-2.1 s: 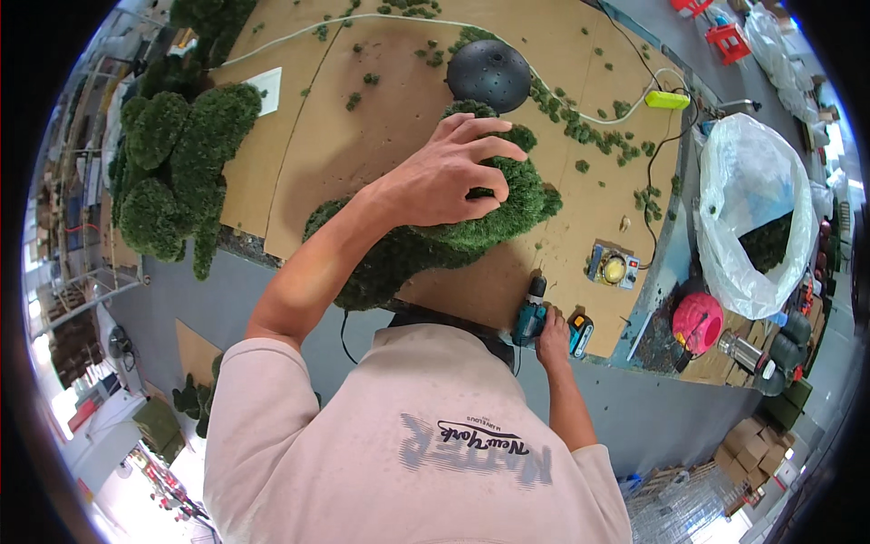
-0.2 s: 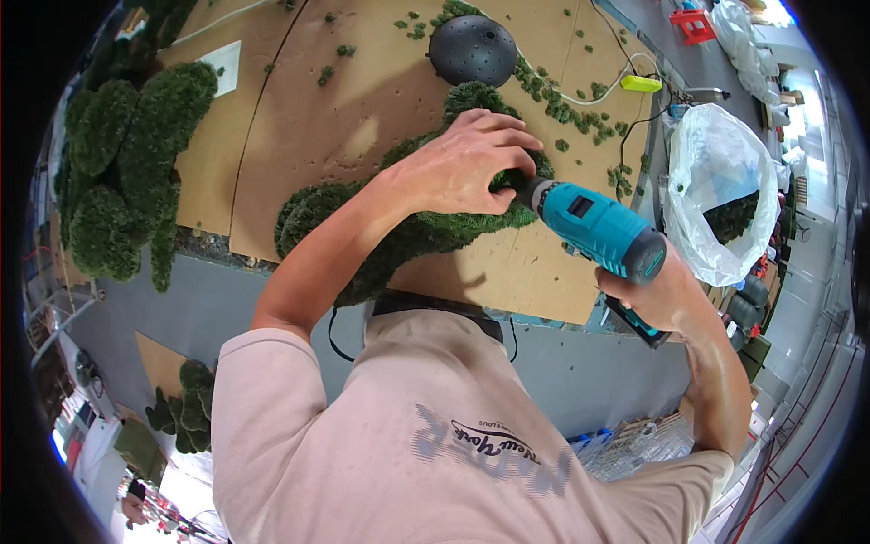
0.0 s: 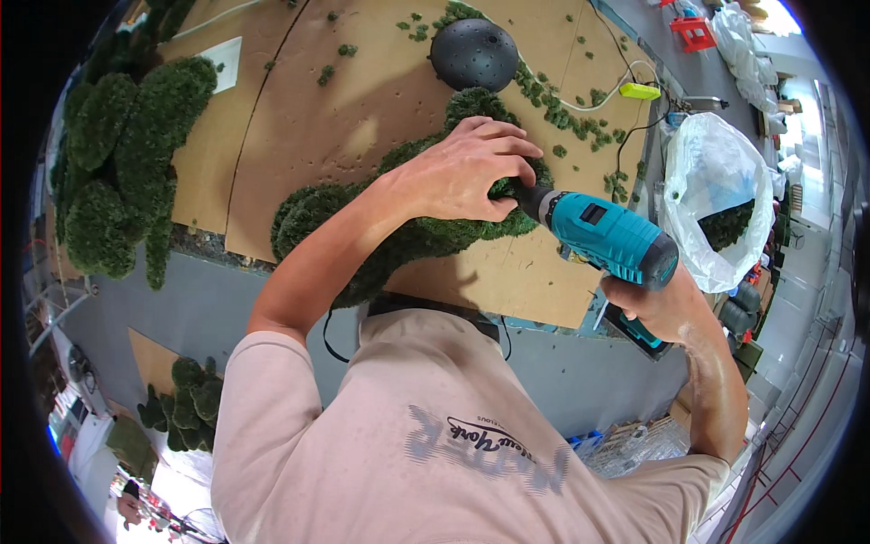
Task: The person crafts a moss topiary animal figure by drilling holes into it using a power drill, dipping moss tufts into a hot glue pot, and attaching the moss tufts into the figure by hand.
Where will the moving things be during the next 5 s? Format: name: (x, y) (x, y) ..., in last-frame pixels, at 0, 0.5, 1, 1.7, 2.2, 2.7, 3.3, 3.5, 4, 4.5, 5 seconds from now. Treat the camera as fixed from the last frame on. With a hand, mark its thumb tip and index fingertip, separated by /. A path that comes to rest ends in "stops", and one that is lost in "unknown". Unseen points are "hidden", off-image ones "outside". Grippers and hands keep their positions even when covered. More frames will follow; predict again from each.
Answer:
moss topiary animal figure: (421, 222) (431, 218) (433, 221) (426, 220) (423, 221) (428, 220) (451, 210) (451, 208) (438, 198) stops
teal cordless drill: (606, 235) (651, 274) (623, 270) (621, 255) (607, 241) (684, 328) (491, 284) stops
small moss tuft: (559, 151) (559, 151) (559, 151) (559, 151) (559, 151) (559, 151) (559, 151) (559, 151) (552, 167) (568, 239) (570, 263)
small moss tuft: hidden hidden hidden hidden hidden hidden hidden hidden hidden (538, 189) (548, 215)
left hand: (504, 204)/(521, 186) (500, 199)/(518, 184) (497, 191)/(508, 184) (500, 195)/(513, 183) (501, 198)/(516, 182) (497, 190)/(511, 180) (500, 201)/(504, 199) (496, 213)/(505, 206) (513, 294)/(518, 285) (556, 206)/(551, 204) (561, 260)/(555, 258)
right hand: (614, 294)/(595, 251) (626, 323)/(621, 292) (594, 317)/(588, 288) (596, 301)/(596, 284) (588, 291)/(589, 274) (633, 354)/(636, 325) (492, 304)/(502, 279) (518, 249)/(528, 232) (543, 171)/(545, 163) (558, 245)/(569, 231) (554, 263)/(557, 250)

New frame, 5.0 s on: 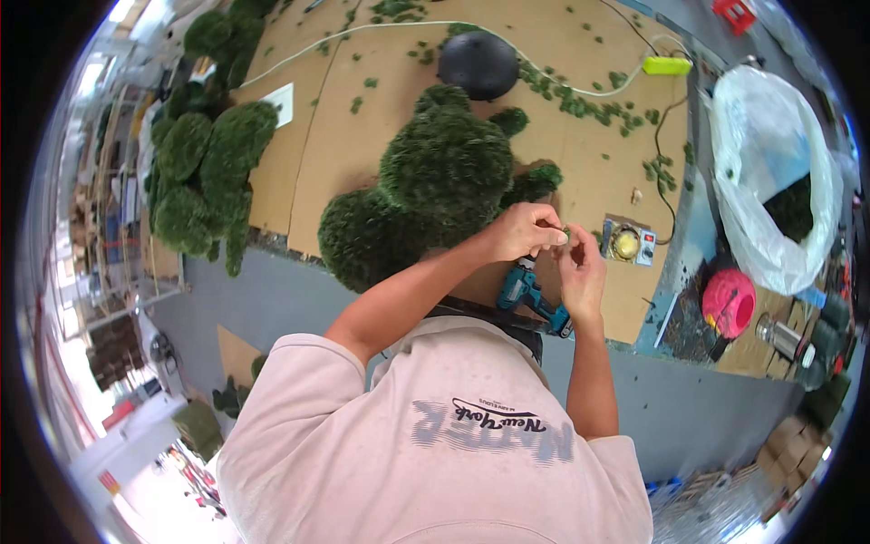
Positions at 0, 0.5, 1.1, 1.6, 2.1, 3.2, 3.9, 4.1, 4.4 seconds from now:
moss topiary animal figure: (428, 190) (428, 190) (428, 190) (428, 190) (428, 190) (425, 213) (428, 213) (424, 213) (428, 206)
small moss tuft: (567, 238) (524, 264) (632, 261) (626, 251) (623, 248) (567, 190) (471, 157) (461, 146) (475, 150)
small moss tuft: (577, 205) (591, 232) (591, 232) (591, 232) (591, 232) (591, 232) hidden hidden hidden
left hand: (562, 239)/(560, 239) (512, 261)/(507, 274) (499, 277)/(493, 282) (491, 276)/(484, 281) (495, 275)/(486, 280) (451, 161)/(449, 161) (447, 167)/(454, 155) (448, 164)/(455, 154) (452, 167)/(455, 162)
right hand: (560, 245)/(564, 232) (537, 267)/(533, 263) (636, 265)/(636, 264) (628, 257)/(629, 256) (625, 253)/(626, 251) (590, 199)/(589, 184) (497, 169)/(499, 157) (488, 158)/(490, 146) (503, 161)/(506, 149)

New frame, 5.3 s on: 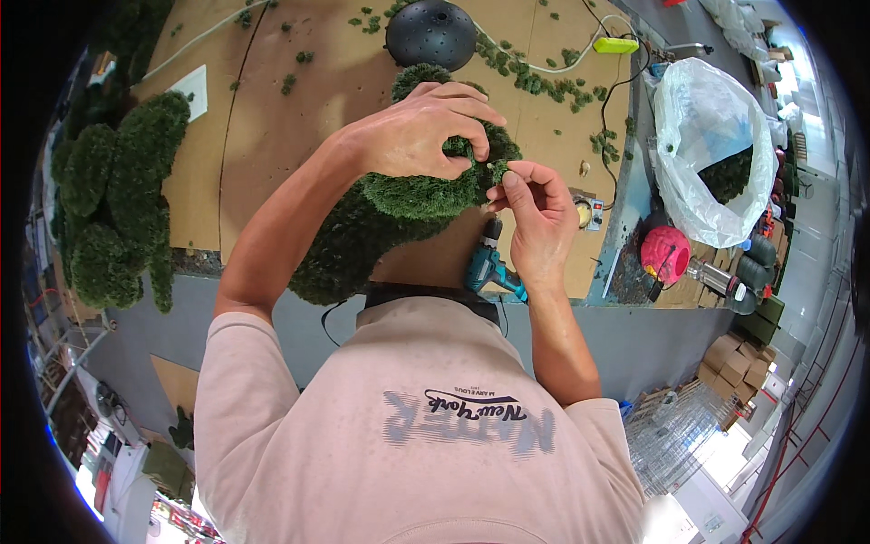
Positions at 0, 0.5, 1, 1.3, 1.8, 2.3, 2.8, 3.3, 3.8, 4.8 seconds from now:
small moss tuft: (499, 170) (505, 163) (504, 165) (489, 164) (491, 164) (487, 159) (481, 157) (484, 152) stops
left hand: (456, 162)/(468, 158) (473, 157)/(469, 152) (464, 166)/(464, 155) (464, 169)/(467, 154) (461, 157)/(472, 151) (464, 154)/(479, 148) (464, 153)/(481, 147) (464, 152)/(480, 146) (459, 154)/(477, 144) (422, 177)/(425, 121)
right hand: (510, 177)/(508, 166) (513, 170)/(513, 160) (517, 170)/(515, 161) (501, 168)/(498, 158) (503, 167)/(499, 161) (494, 168)/(499, 162) (490, 171)/(490, 158) (494, 166)/(496, 154) (485, 164)/(495, 162) (473, 163)/(497, 156)

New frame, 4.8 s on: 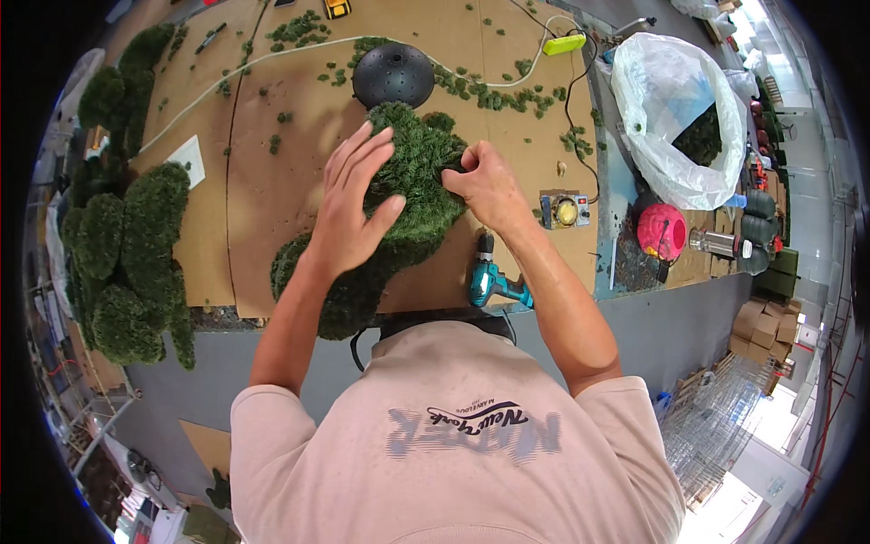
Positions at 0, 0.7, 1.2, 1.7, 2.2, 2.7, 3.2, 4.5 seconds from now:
moss topiary animal figure: (394, 215) (373, 214) (373, 214) (373, 214) (373, 214) (373, 214) (373, 214) (383, 220)
handful of moss tufts: hidden hidden hidden hidden hidden (689, 140) (557, 120) (523, 123)
left hand: (400, 197)/(392, 149) (473, 303)/(472, 301) (511, 199)/(511, 181) (491, 169)/(485, 144) (494, 175)/(487, 149) (496, 168)/(490, 144) (512, 191)/(501, 168) (298, 285)/(298, 291)
right hand: (446, 179)/(468, 169) (444, 177)/(463, 173) (621, 127)/(619, 123) (688, 118)/(698, 116) (662, 130)/(668, 133) (701, 143)/(704, 143) (556, 127)/(564, 117) (469, 164)/(469, 153)

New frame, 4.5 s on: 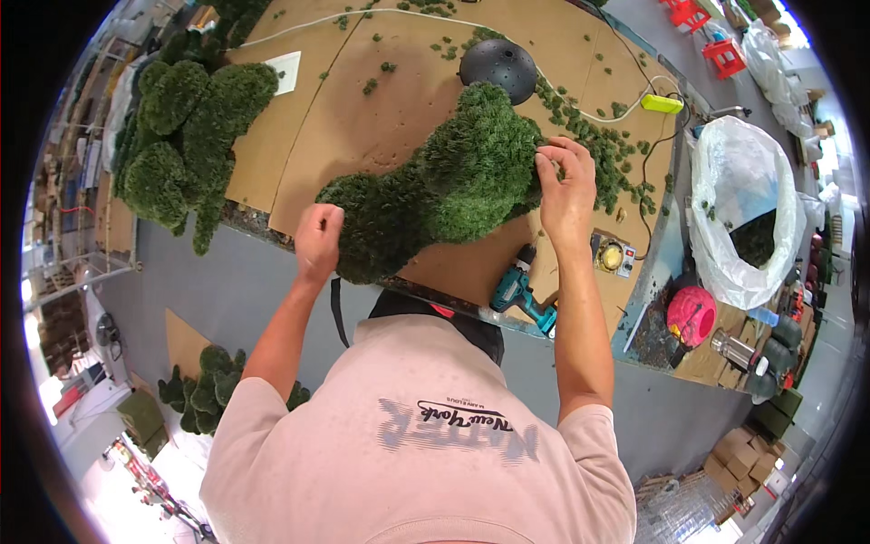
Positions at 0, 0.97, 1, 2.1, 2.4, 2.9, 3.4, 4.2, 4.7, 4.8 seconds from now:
moss topiary animal figure: (442, 190) (444, 194) (445, 193) (453, 187) (461, 184) (464, 190) (434, 170) stops
left hand: (339, 212)/(337, 219) (350, 177)/(342, 173) (347, 177)/(341, 173) (336, 216)/(344, 229) (361, 241)/(364, 255) (396, 283)/(395, 297) (437, 284)/(435, 306) (372, 75)/(367, 63) (415, 99)/(408, 53) (415, 99)/(407, 53)
right hand: (540, 160)/(544, 151) (574, 183)/(565, 186) (573, 182)/(561, 185) (561, 129)/(543, 126) (559, 103)/(543, 103) (524, 89)/(512, 94) (473, 58)/(468, 71) (536, 315)/(547, 293) (526, 297)/(541, 279) (525, 302)/(540, 283)

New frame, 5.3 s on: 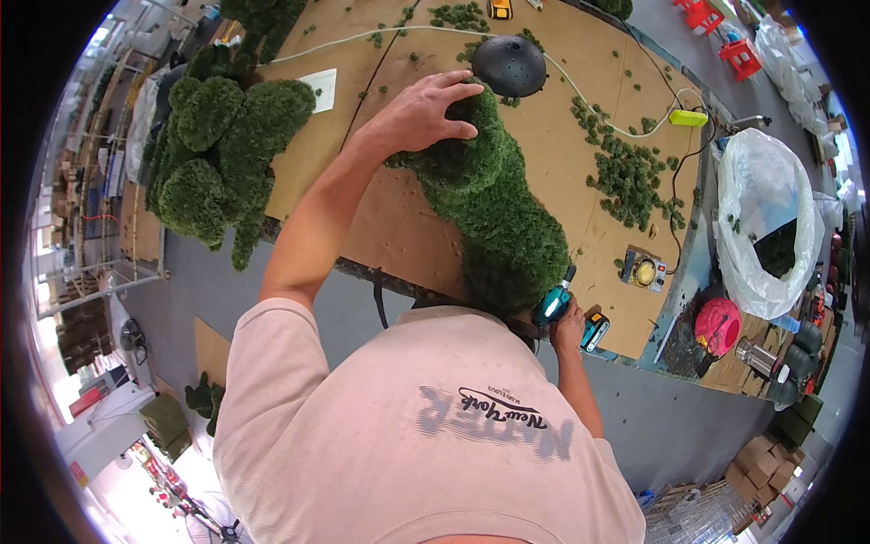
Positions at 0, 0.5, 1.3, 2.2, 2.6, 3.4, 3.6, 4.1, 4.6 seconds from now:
moss topiary animal figure: (487, 199) (480, 197) (472, 189) (470, 189) (465, 193) (459, 182) (462, 183) (463, 182) (456, 207)
teal cordless drill: (553, 303) (583, 291) (550, 199) (525, 184) (500, 183) (574, 222) (562, 225) (561, 230) (579, 259)
left hand: (472, 135)/(476, 86) (469, 134)/(480, 89) (473, 136)/(484, 93) (468, 136)/(480, 96) (463, 133)/(477, 94) (452, 126)/(454, 66) (448, 137)/(454, 76) (439, 110)/(444, 76) (395, 145)/(398, 143)
right hand: (557, 323)/(574, 296) (581, 315)/(597, 294) (537, 238)/(533, 225) (539, 236)/(545, 208) (522, 225)/(529, 203) (565, 268)/(564, 245) (557, 272)/(558, 247) (551, 275)/(554, 250) (565, 292)/(568, 272)

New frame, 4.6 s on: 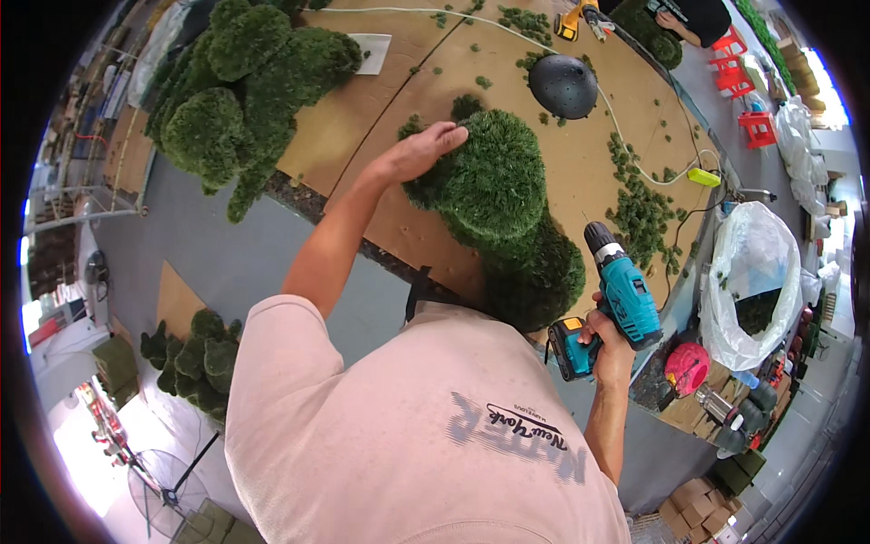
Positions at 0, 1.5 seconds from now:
teal cordless drill: (624, 291) (488, 311)
left hand: (463, 134)/(452, 130) (491, 203)/(524, 175)
right hand: (594, 316)/(597, 297) (450, 326)/(465, 322)

